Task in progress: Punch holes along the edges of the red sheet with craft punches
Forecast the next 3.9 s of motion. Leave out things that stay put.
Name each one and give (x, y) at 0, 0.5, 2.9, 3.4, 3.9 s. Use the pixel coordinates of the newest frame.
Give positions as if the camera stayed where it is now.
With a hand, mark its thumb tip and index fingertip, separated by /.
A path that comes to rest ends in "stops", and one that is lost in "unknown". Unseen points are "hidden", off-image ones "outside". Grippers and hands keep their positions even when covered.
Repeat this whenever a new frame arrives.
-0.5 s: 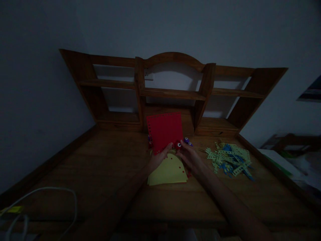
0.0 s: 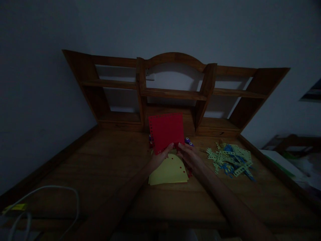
left hand: (172, 143)/(169, 152) (172, 143)/(169, 152) (170, 145)/(174, 157) (169, 142)/(175, 153) (170, 142)/(174, 151)
right hand: (179, 146)/(177, 145) (178, 147)/(177, 146) (178, 147)/(178, 154) (179, 145)/(177, 146) (179, 146)/(176, 147)

